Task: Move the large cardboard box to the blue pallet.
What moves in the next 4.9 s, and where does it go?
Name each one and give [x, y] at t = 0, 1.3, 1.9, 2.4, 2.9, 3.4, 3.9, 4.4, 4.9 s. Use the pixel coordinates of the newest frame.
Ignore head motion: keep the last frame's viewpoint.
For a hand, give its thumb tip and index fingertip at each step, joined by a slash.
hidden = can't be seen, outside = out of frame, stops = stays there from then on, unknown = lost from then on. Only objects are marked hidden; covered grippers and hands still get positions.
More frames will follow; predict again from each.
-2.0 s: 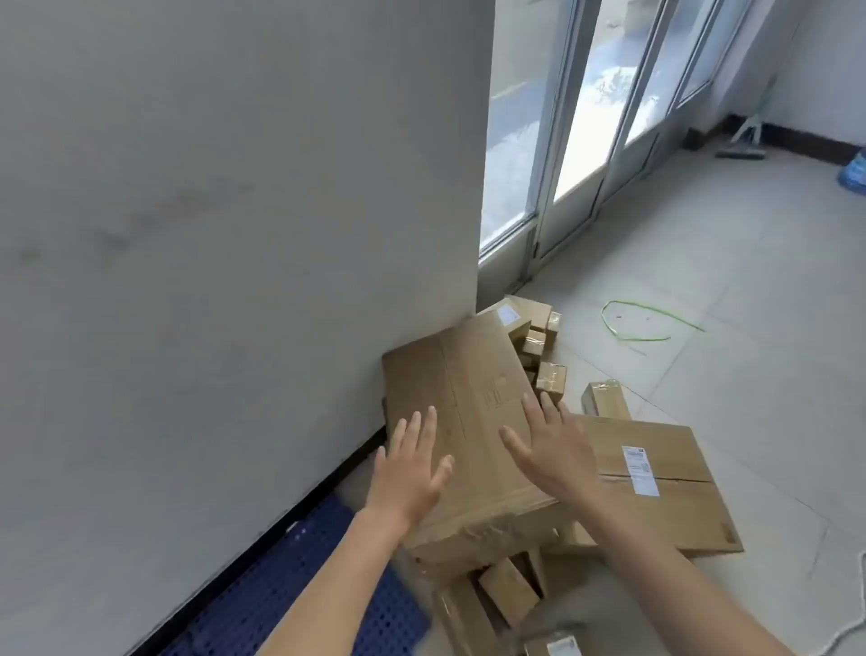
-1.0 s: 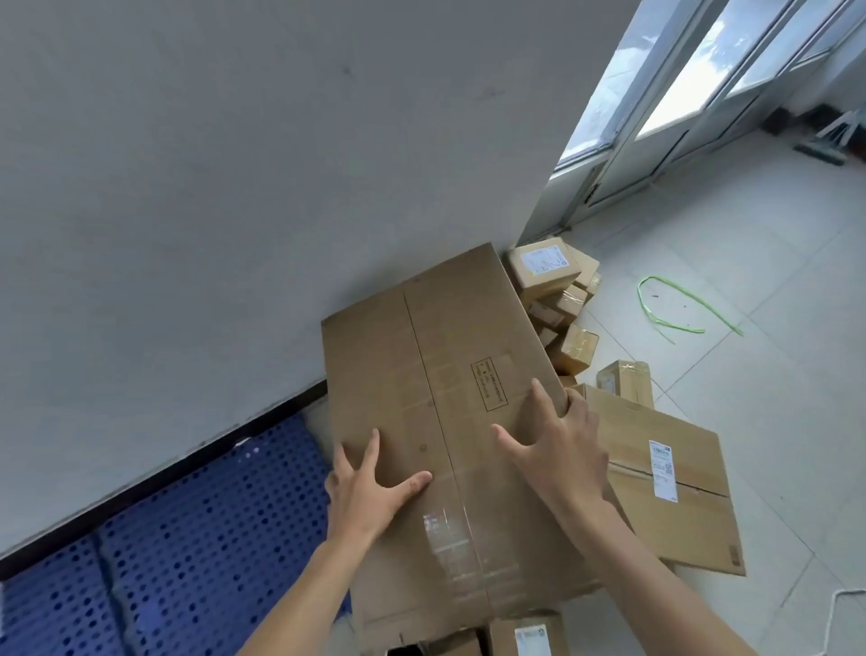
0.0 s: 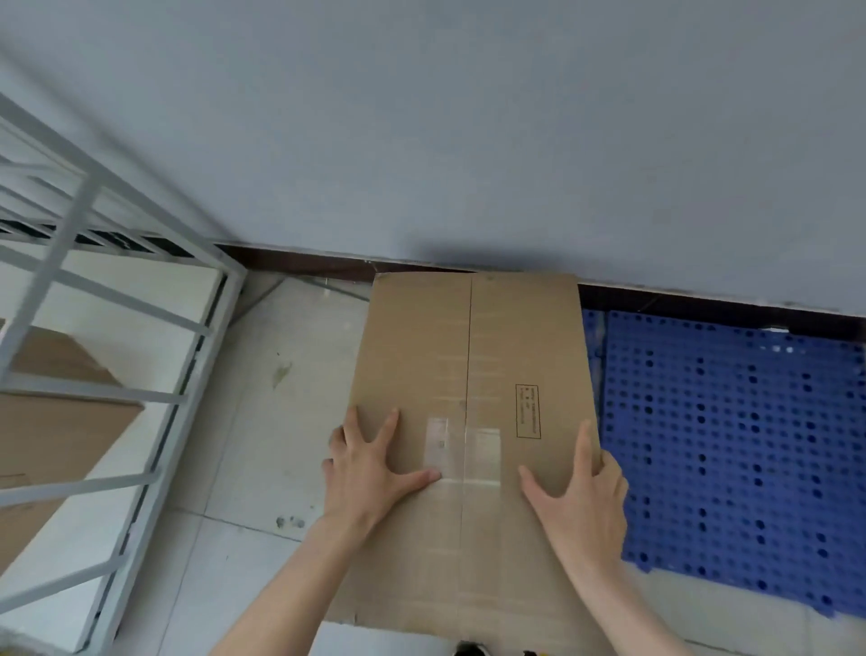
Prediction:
large cardboard box with black stamp: [471, 446] [382, 386] stops
large cardboard box with red-stamped label: outside outside outside outside outside [720, 481] [598, 428] [561, 415] [561, 415]
left hand: [438, 471]/[392, 407] [658, 407]/[642, 343] outside outside outside [762, 598]/[665, 460] [578, 484]/[543, 407] outside outside
right hand: [519, 465]/[592, 419] [704, 447]/[726, 395] outside outside outside outside [680, 488]/[737, 455] outside outside

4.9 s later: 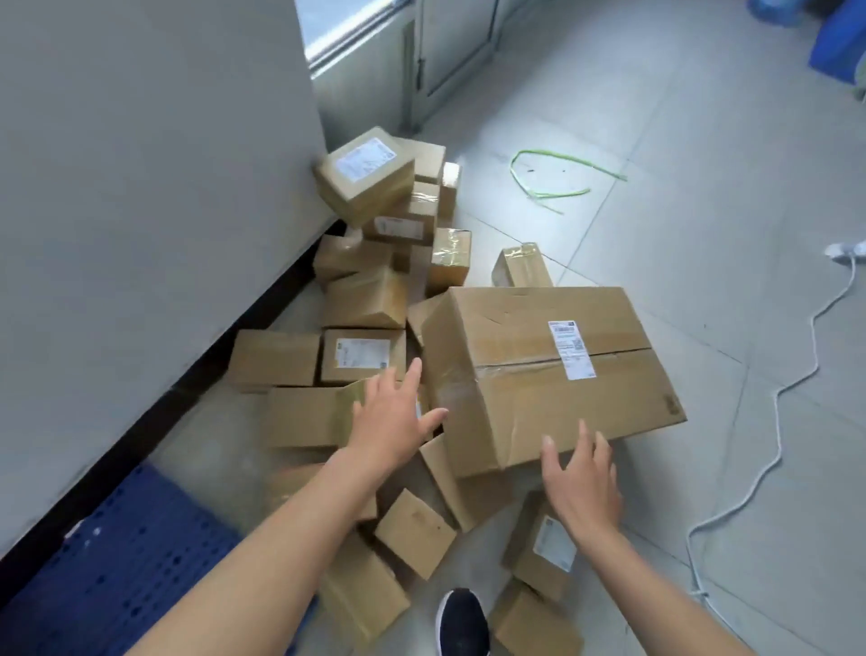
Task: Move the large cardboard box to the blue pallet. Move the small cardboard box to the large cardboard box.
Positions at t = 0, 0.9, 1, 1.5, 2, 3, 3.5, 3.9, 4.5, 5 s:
large cardboard box with label and split seam: [555, 368] [544, 382] [538, 389] [339, 437] outside [119, 618] stops
small box with orange print: [304, 487] [304, 487] [304, 487] [304, 487] [304, 487] [304, 487] [304, 487] [327, 491] outside outside
small plain cardboard box: [467, 487] [467, 487] [467, 487] [467, 487] [467, 487] [467, 487] [467, 487] [461, 469] [79, 546] outside
left hand: [444, 406]/[413, 354] [538, 332]/[502, 297] [530, 333]/[491, 299] [247, 478]/[161, 410] outside [252, 542]/[210, 506] [349, 528]/[348, 451] [353, 517]/[350, 447] outside outside
right hand: [548, 439]/[584, 420] [578, 399]/[622, 418] [582, 396]/[625, 415] [364, 437]/[435, 393] outside/[116, 581] [290, 539]/[300, 475] [438, 492]/[466, 438] [441, 492]/[467, 435] [100, 573]/[153, 458] outside

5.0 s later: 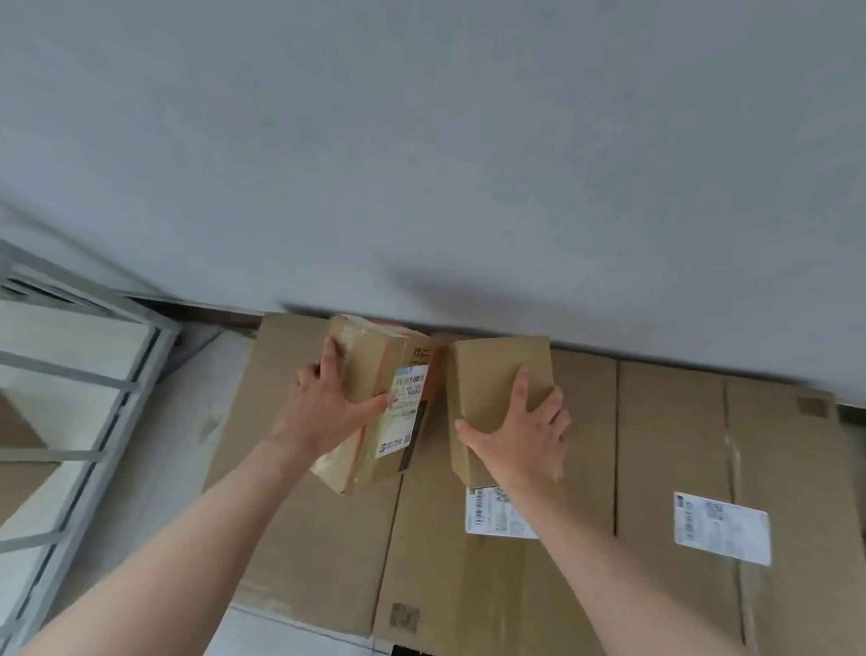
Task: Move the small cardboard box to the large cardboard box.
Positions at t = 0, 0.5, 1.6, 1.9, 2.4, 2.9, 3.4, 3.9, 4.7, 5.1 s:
small box with orange print: [372, 402] [270, 352] hidden hidden hidden hidden hidden [260, 340] stops
small plain cardboard box: [503, 406] [347, 348] [340, 348] stops
small labelled box with yellow-green tape: outside outside outside outside outside outside outside [705, 426] [418, 354] [416, 359]
small taped box with side label: outside outside outside outside outside outside outside outside [497, 373] [493, 369]
left hand: [392, 398]/[328, 336] [246, 331]/[221, 314] outside outside outside outside outside [823, 509]/[722, 379] [463, 367]/[394, 332] [498, 376]/[441, 337]
right hand: [457, 420]/[529, 367] [314, 359]/[355, 324] outside outside outside outside outside outside [512, 376]/[544, 342] [557, 401]/[591, 374]

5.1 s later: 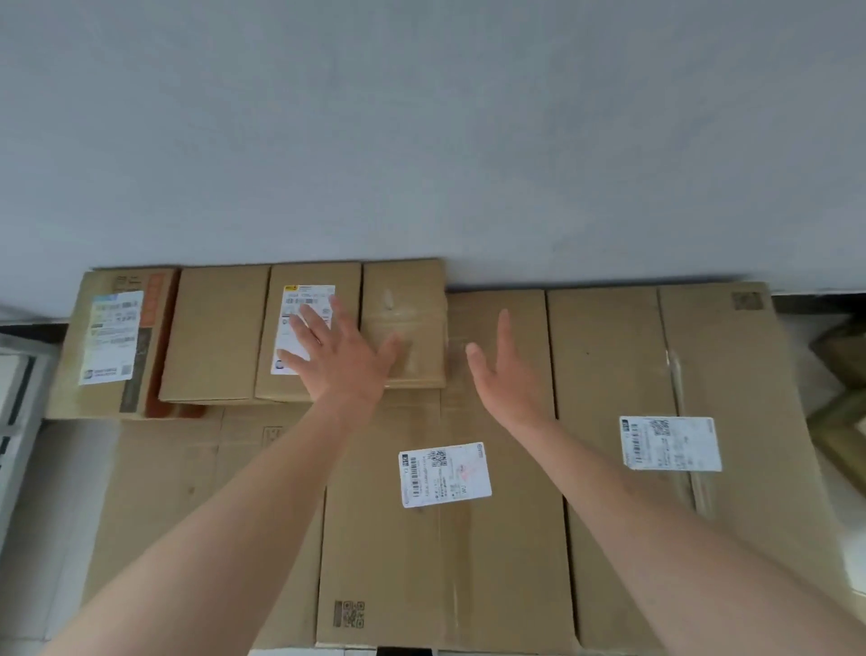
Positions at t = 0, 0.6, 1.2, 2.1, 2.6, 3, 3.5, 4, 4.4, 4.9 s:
small plain box with taped end: outside outside outside outside outside [564, 332] [529, 330] [841, 361] stops
small box with yellow-cornered label: outside outside outside outside outside [640, 341] [596, 321] [647, 329] stops
left hand: [398, 329]/[328, 297] outside outside outside outside/[865, 331] [582, 343]/[499, 299] [533, 328]/[486, 298] outside outside outside
right hand: [469, 343]/[504, 307] outside outside outside outside [586, 361]/[685, 317] [561, 350]/[608, 309] outside outside outside

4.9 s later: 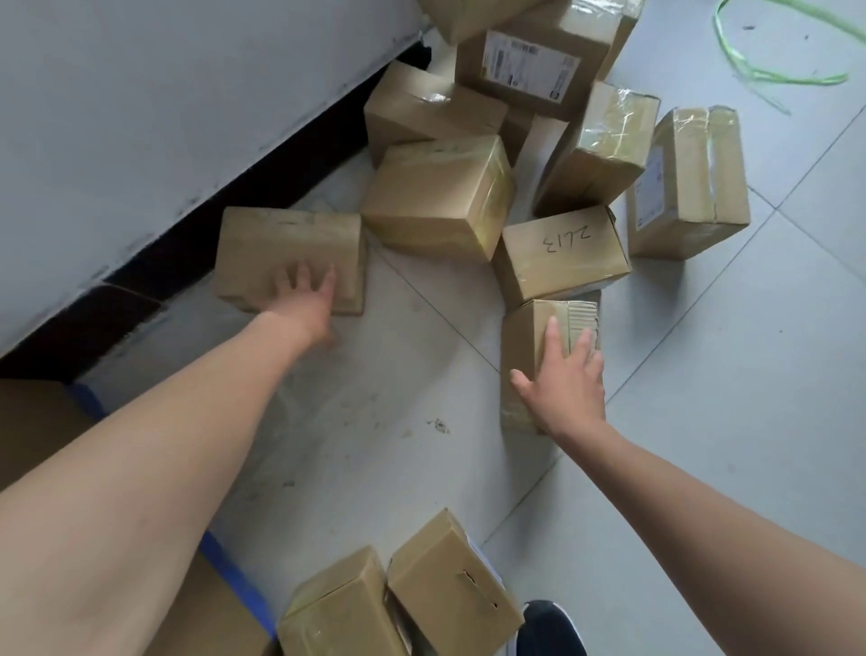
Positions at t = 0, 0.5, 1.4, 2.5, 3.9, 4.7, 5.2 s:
small box with taped long edge: [291, 260] [374, 354] outside outside hidden hidden outside
small box with torn corrugated patch: [549, 358] [518, 367] outside outside stops
small box with scribbled label: outside outside outside outside outside outside [190, 58]
small taped box with long white label: [539, 57] [539, 57] [539, 57] [539, 57] [539, 57] [575, 19] outside
left hand: [328, 338]/[326, 259] [395, 407]/[380, 298] outside outside outside outside outside
right hand: [517, 368]/[560, 315] [499, 392]/[522, 336] outside outside outside outside outside

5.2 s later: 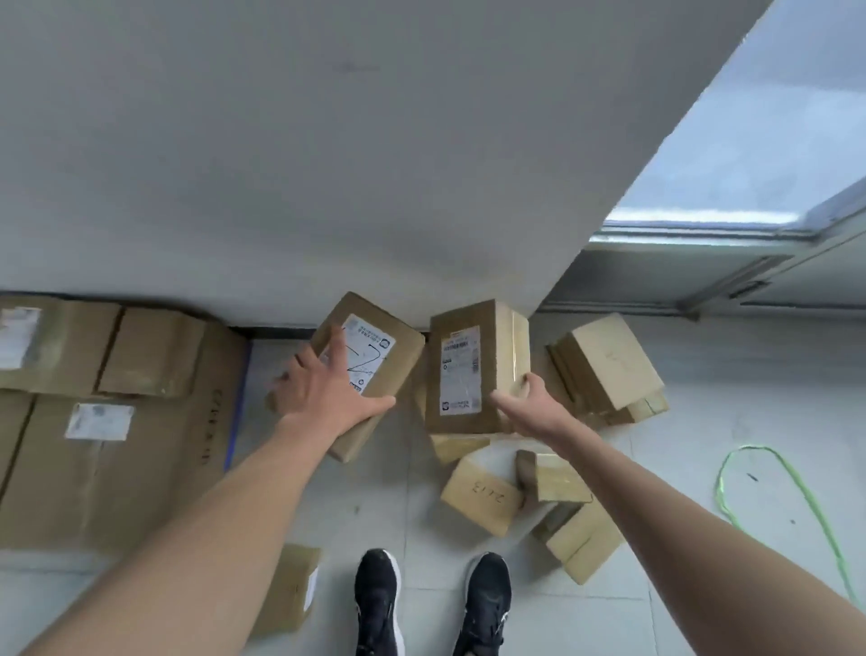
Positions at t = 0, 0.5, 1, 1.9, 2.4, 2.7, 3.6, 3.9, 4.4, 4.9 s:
small box with scribbled label: [352, 368] outside outside outside outside outside hidden hidden hidden hidden
small taped box with long white label: [474, 368] [150, 484] outside outside outside outside hidden hidden hidden hidden
left hand: [399, 400]/[334, 325] outside outside outside outside outside outside outside outside/[364, 551] [676, 523]/[666, 453]
right hand: [486, 394]/[521, 378] [65, 566]/[134, 504] outside outside outside outside outside outside outside outside/[820, 648]

